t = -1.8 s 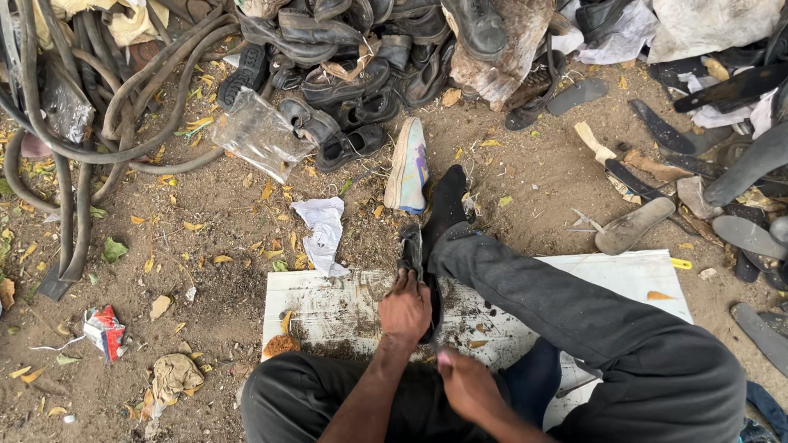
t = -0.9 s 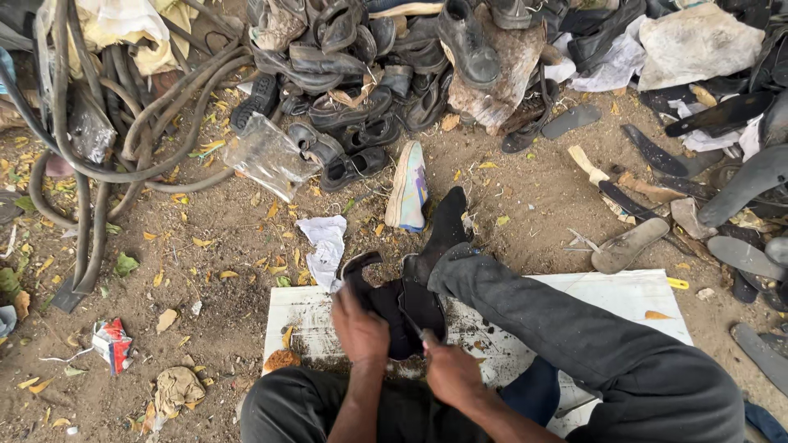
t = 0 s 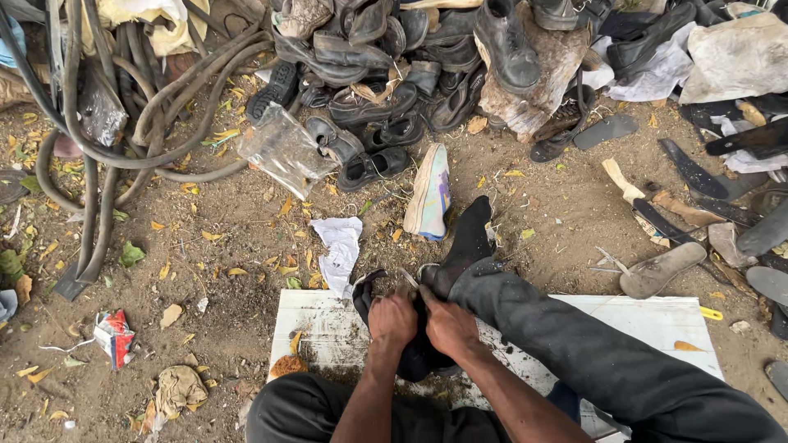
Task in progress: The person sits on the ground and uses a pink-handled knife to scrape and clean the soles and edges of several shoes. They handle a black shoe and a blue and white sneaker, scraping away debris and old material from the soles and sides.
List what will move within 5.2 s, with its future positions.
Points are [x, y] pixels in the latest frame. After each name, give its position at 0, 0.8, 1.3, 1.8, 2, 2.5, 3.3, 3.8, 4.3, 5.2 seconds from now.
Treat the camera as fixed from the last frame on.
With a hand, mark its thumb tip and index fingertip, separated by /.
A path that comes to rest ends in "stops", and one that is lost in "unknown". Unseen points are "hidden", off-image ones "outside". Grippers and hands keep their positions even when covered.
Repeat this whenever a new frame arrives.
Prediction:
pink-handled knife: [416, 287] [415, 301] [441, 355] [463, 407] [463, 385] [465, 362] [462, 393] [450, 401] [427, 371] [465, 370]
black shoe (sole section): [426, 326] [430, 328] [440, 321] [440, 321] [440, 321] [440, 325] [442, 328] [439, 321] [437, 320] [443, 329]
black leather shoe upper: [379, 314] [382, 314] [375, 337] [395, 406] outside [372, 305] [372, 305] [372, 305] [372, 305] [358, 300]
left hand: [410, 296]/[406, 302] [412, 303]/[407, 306] [392, 318]/[385, 320] [413, 401]/[408, 395] outside [443, 373]/[442, 370] [449, 376]/[445, 370] [433, 359]/[436, 363] [421, 347]/[422, 353] [384, 320]/[382, 310]
right hand: [438, 321]/[427, 289] [448, 349]/[437, 313] [474, 390]/[452, 355] [487, 409]/[460, 385] [500, 407]/[475, 381] [478, 379]/[471, 366] [464, 421]/[463, 384] [446, 417]/[447, 398] [439, 423]/[445, 380] [467, 403]/[467, 367]

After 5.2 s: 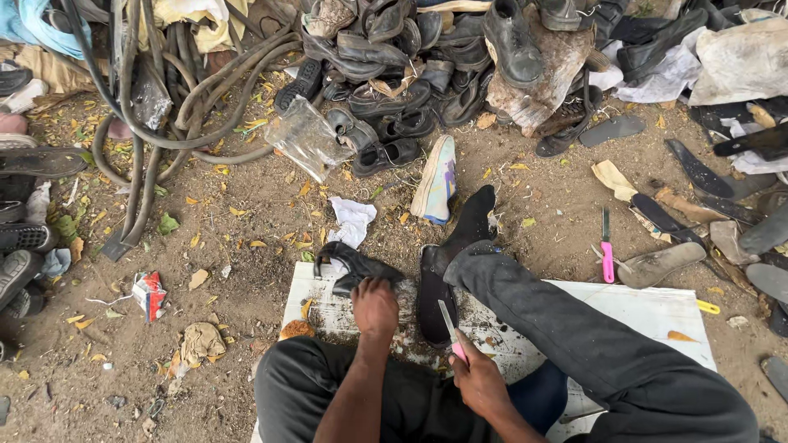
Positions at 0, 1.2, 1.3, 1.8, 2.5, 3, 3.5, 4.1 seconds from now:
pink-handled knife: [453, 336] [452, 335] [454, 322] [439, 323] [452, 328] [418, 328] [421, 319] [446, 305]
black shoe (sole section): [435, 298] [423, 302] [407, 301] [410, 311] [421, 320] [378, 330] hidden hidden
black insole: hidden [423, 302] [407, 301] [410, 309] [601, 232] hidden hidden hidden
blue and white sneaker: [436, 181] [436, 181] [436, 181] [436, 181] [436, 181] [436, 181] [435, 163] [390, 272]
left hand: [384, 290]/[383, 282] [400, 289]/[399, 286] [384, 290]/[384, 288] [387, 287]/[388, 292] [536, 283]/[538, 279] [364, 315]/[368, 313] [432, 195]/[410, 168] [362, 283]/[356, 278]
right hand: [451, 364]/[456, 335] [452, 352]/[457, 324] [455, 345]/[461, 320] [425, 345]/[432, 333] [449, 346]/[453, 340] [428, 344]/[426, 345] [425, 335]/[428, 328] [444, 319]/[441, 314]

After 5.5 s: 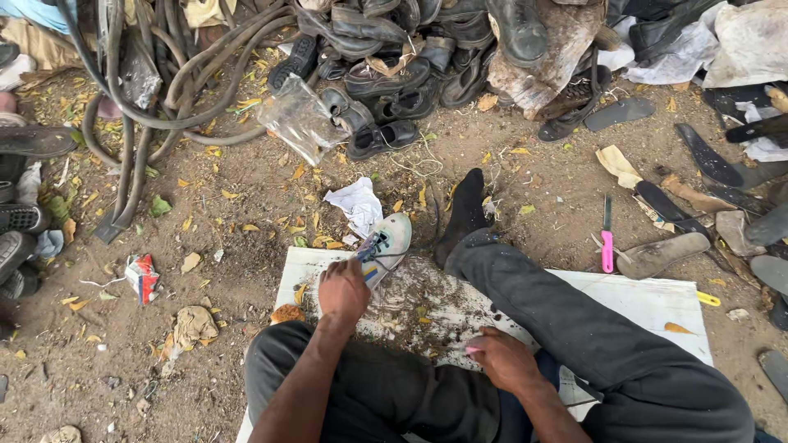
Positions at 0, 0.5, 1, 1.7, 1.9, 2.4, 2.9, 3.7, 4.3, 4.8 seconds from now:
pink-handled knife: [470, 351] [458, 334] [437, 301] [373, 259] [343, 277] [422, 324] [451, 307] [430, 301] [407, 284] [416, 290]
blue and white sneaker: [382, 250] [370, 248] [377, 250] [297, 198] [297, 199] [365, 250] [397, 258] stops
left hand: [361, 280]/[352, 271] [391, 305]/[372, 285] [366, 273]/[358, 252] [288, 241]/[262, 216] [297, 244]/[274, 226] [346, 279]/[340, 258] [376, 291]/[376, 268] [386, 284]/[388, 274] [382, 287]/[388, 280] [382, 287]/[393, 282]
right hand: [472, 351]/[467, 340] [464, 332]/[471, 333] [445, 320]/[441, 316] [375, 284]/[381, 292] [344, 281]/[354, 288] [424, 328]/[428, 317] [450, 324]/[453, 325] [439, 317]/[443, 305] [418, 296]/[416, 291] [422, 311]/[421, 291]

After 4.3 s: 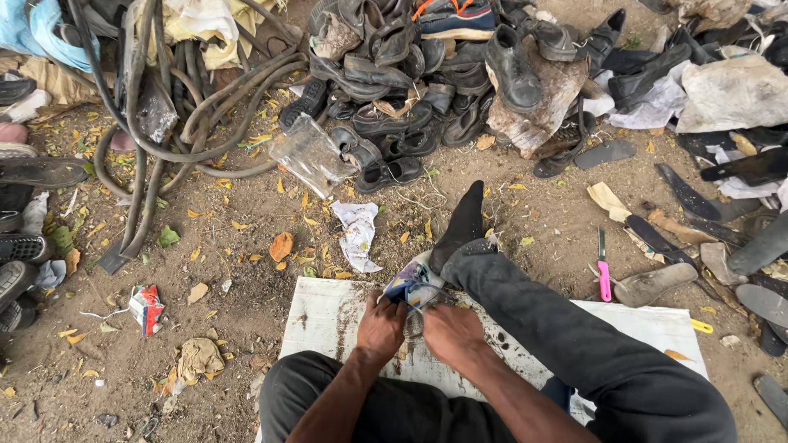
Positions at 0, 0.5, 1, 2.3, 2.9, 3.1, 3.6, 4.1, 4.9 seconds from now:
pink-handled knife: [421, 310] [429, 317] [431, 319] [428, 329] [479, 350] [465, 345] [446, 333] [431, 343] [448, 361]
blue and white sneaker: [415, 283] [413, 282] [416, 281] [417, 282] [421, 285] [423, 282] [420, 281] [418, 285] [438, 289]
left hand: [396, 314]/[401, 307] [395, 315]/[405, 310] [406, 311]/[408, 305] [400, 326]/[407, 326] [414, 326]/[410, 313] [419, 322]/[421, 319] [418, 324]/[417, 318] [421, 318]/[411, 317] [447, 318]/[448, 314]
right hand: [432, 321]/[430, 317] [436, 337]/[434, 317] [439, 344]/[434, 320] [442, 337]/[439, 322] [481, 363]/[479, 350] [470, 355]/[469, 344] [452, 341]/[451, 334] [433, 348]/[433, 353] [447, 370]/[444, 373]

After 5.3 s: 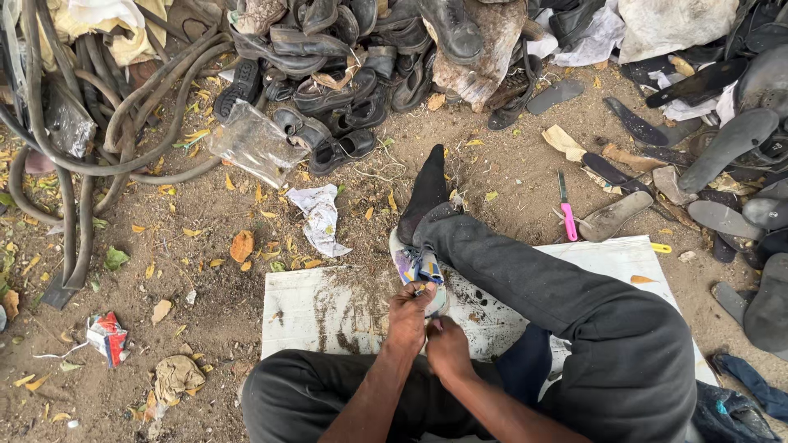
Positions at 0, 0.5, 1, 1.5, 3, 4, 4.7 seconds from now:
pink-handled knife: [435, 321] [433, 338] [431, 331] [435, 291] [432, 311] [434, 341] [432, 358]
blue and white sneaker: [417, 269] [427, 274] [433, 281] [409, 276] [400, 267] [390, 286] [389, 292]
left hand: [431, 289]/[429, 285] [433, 277]/[431, 277] [428, 309]/[434, 305] [424, 282]/[415, 280] [412, 251]/[403, 271] [403, 287]/[394, 285] [398, 287]/[391, 284]
right hand: [432, 345]/[427, 343] [428, 334]/[419, 338] [425, 332]/[420, 333] [431, 294]/[430, 293] [433, 321]/[435, 319] [435, 349]/[436, 340] [437, 373]/[437, 369]

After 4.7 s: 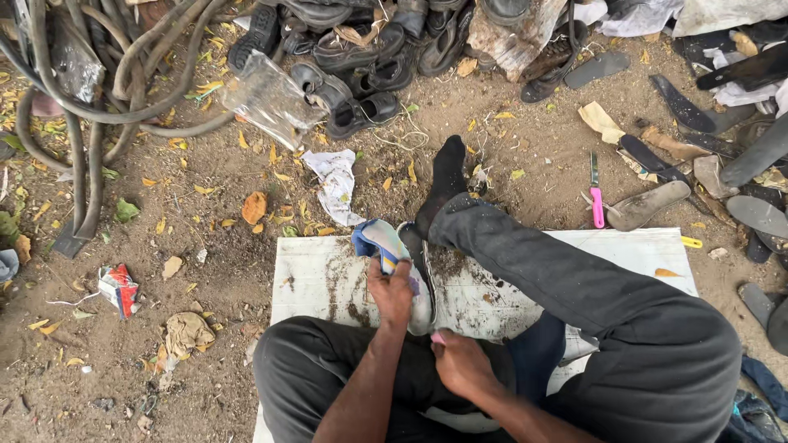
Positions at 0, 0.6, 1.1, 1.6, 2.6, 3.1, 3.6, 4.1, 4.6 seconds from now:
pink-handled knife: [436, 337] [442, 359] [432, 322] [444, 346] [401, 237] [424, 279] [444, 300] [485, 347] [485, 348]
blue and white sneaker: [396, 268] [392, 273] [398, 278] [385, 281] [380, 258] [382, 268] [379, 299] [382, 345] [379, 379]
left hand: [407, 264]/[399, 260] [396, 259]/[386, 258] [387, 264]/[383, 261] [392, 268]/[367, 255] [398, 262]/[379, 265] [393, 277]/[381, 266] [402, 313]/[390, 292] [410, 356]/[399, 339] [399, 353]/[383, 332]
right hand: [440, 352]/[440, 348] [438, 364]/[440, 355] [428, 339]/[427, 340] [446, 365]/[449, 351] [422, 266]/[412, 242] [447, 298]/[427, 270] [472, 325]/[446, 292] [507, 355]/[487, 338] [502, 352]/[480, 340]

